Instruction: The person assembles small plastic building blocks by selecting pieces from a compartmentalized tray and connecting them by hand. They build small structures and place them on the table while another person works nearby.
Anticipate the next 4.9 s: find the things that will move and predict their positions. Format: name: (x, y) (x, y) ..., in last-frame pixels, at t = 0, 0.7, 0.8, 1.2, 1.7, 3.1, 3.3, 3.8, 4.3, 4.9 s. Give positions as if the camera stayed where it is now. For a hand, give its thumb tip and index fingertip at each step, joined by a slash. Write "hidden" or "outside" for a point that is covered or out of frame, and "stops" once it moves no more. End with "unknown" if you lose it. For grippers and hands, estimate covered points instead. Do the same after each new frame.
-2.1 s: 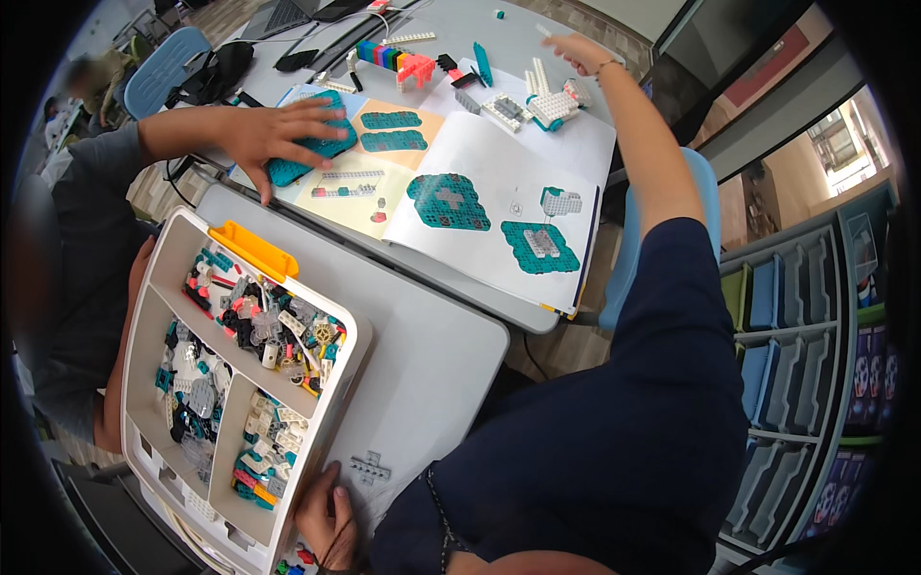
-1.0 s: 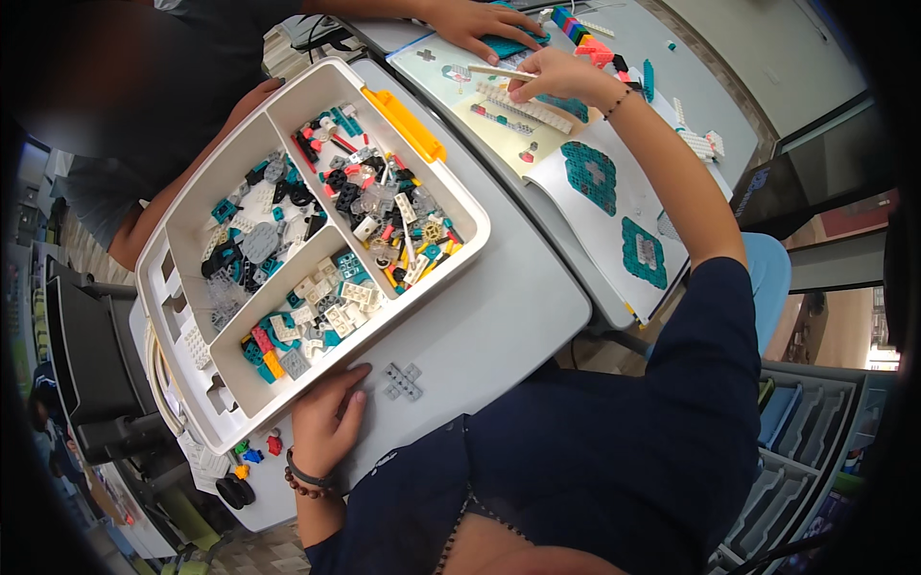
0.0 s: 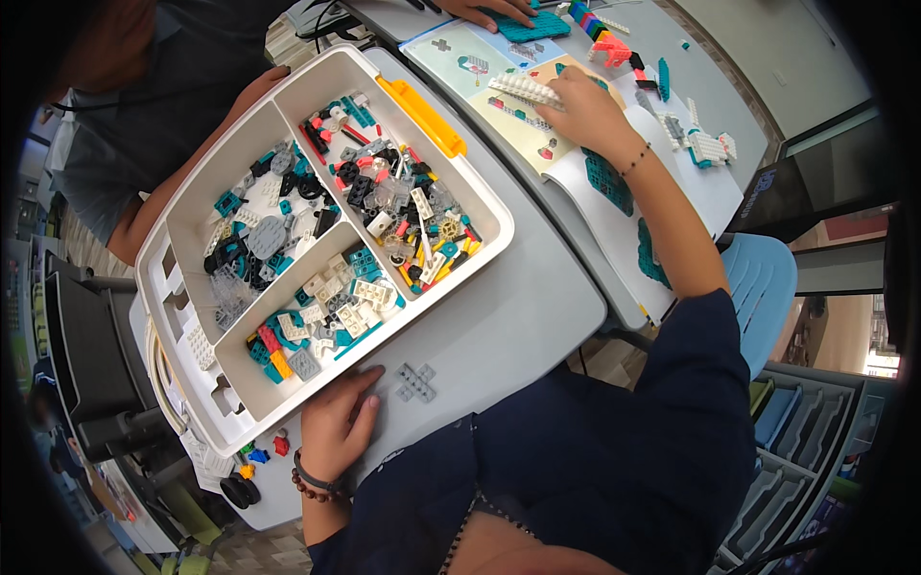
long white studded plate: (528, 88) (467, 39) (462, 38) (539, 77) (416, 360) (398, 319) (398, 321) (393, 321) (396, 339) (381, 337)
second long white studded plate: (524, 93) (464, 44) (460, 43) (472, 48) stops
small teal brick: (684, 45) (684, 45) (684, 45) (684, 45) (684, 45) (684, 45) (684, 45) hidden hidden (668, 27)
small white brick: (681, 40) (681, 40) (681, 40) (681, 40) (681, 40) (681, 40) (681, 40) hidden hidden (673, 23)
left hand: (372, 401)/(376, 377) (376, 399)/(378, 373) (375, 399)/(378, 374) (377, 405)/(379, 378) (371, 374)/(411, 309) (315, 314)/(362, 303) (315, 314)/(365, 303) (303, 307)/(356, 301) (305, 312)/(355, 322) (286, 303)/(355, 337)
right hand: (544, 105)/(552, 88) (480, 52)/(490, 42) (476, 50)/(484, 37) (557, 102)/(553, 85) (494, 373)/(458, 354) (648, 468)/(638, 465) (659, 479)/(643, 479) (692, 13)/(686, 0) (687, 49)/(697, 40) (677, 29)/(670, 21)

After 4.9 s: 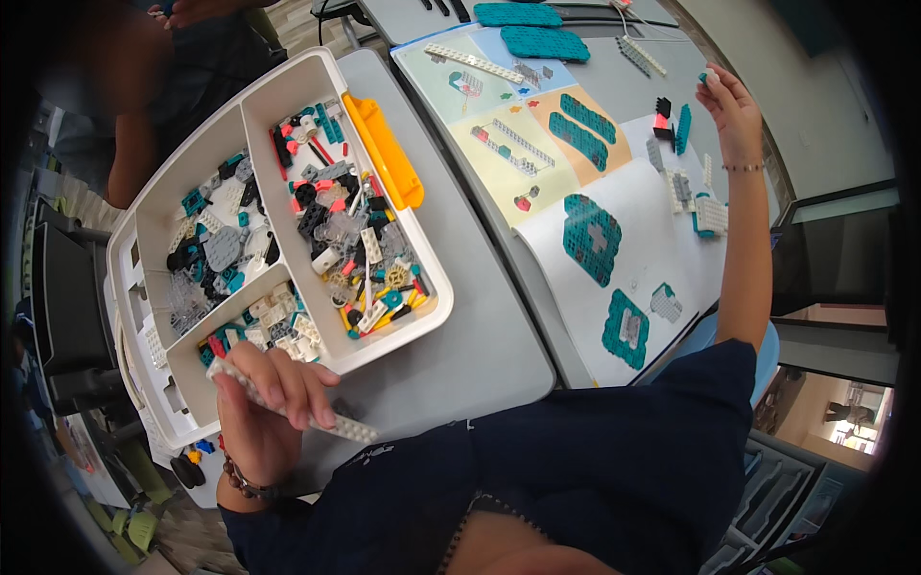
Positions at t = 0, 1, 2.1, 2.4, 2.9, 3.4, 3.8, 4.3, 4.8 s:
long white studded plate: (292, 402) (333, 488) (253, 405) (254, 434) (201, 466) (202, 470) (208, 473) (213, 472) (231, 381)
small teal brick: (704, 78) (364, 459) (250, 364) (250, 400) (184, 457) (198, 459) (185, 468) (177, 408) (186, 280)
small white brick: (711, 73) (387, 453) (622, 80) stops
white brick with side holes: hidden hidden hidden hidden hidden hidden hidden (254, 410) (289, 430)
left hand: (206, 360)/(269, 397) (383, 468)/(360, 444) (212, 364)/(264, 340) (212, 399)/(261, 376) (171, 440)/(193, 442) (187, 457)/(207, 462) (185, 469)/(199, 463) (156, 436)/(181, 446) (131, 276)/(165, 286)
right hand: (714, 79)/(708, 68) (401, 494)/(387, 463) (620, 68)/(625, 53) (540, 157)/(533, 106) (389, 276)/(364, 253) (261, 346)/(254, 338) (276, 340)/(274, 333) (274, 428)/(244, 400) (304, 429)/(272, 402)

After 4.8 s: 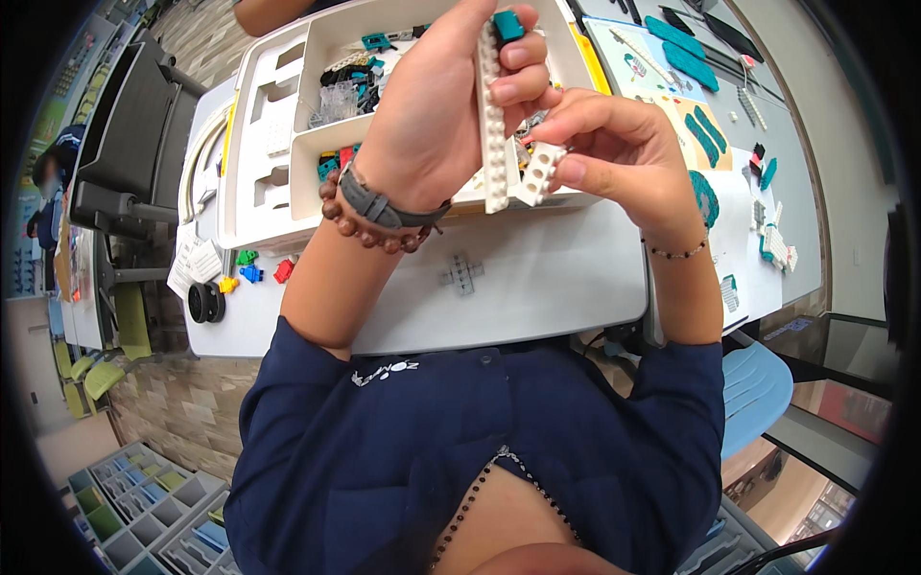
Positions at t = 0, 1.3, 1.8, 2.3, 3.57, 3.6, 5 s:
long white studded plate: (492, 115) (564, 67) (606, 45) (525, 34) (489, 62) (484, 69) (572, 130)
small teal brick: (508, 26) (449, 12) hidden hidden (592, 71) (587, 72) (587, 136)
white brick with side holes: (538, 174) (573, 147) (591, 125) (540, 141) (508, 149) (499, 153) (543, 225)
left hand: outside/(544, 6) outside/(473, 25) (580, 156)/(575, 107) (560, 84)/(535, 74) (485, 27)/(531, 57) (491, 26)/(539, 63) (566, 71)/(615, 117)
right hand: (565, 173)/(548, 138) (591, 141)/(600, 90) (611, 135)/(638, 88) (548, 152)/(575, 105) (596, 81)/(571, 53) (603, 80)/(579, 53) (580, 172)/(603, 143)

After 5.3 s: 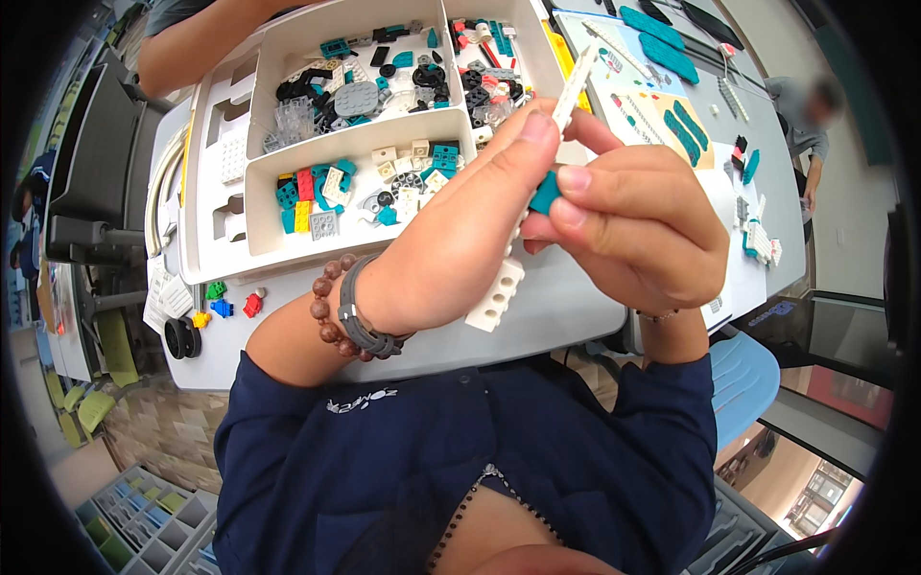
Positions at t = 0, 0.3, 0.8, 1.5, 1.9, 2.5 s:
long white studded plate: (535, 180) (528, 189) (556, 188) (298, 213) (274, 252) (289, 247)
small teal brick: (545, 193) (530, 202) (412, 213) (297, 233) (263, 254) (282, 254)
white brick with side holes: (497, 296) (486, 295) (508, 285) (310, 294) (302, 313) (313, 310)
left hand: (538, 107)/(598, 141) (521, 123)/(582, 147) (556, 178)/(537, 180) (266, 197)/(323, 197) (249, 211)/(282, 193) (253, 227)/(300, 209)
right hand: (534, 227)/(560, 211) (531, 228)/(555, 216) (567, 273)/(573, 260) (646, 120)/(630, 104) (692, 115)/(683, 100) (706, 135)/(693, 113)

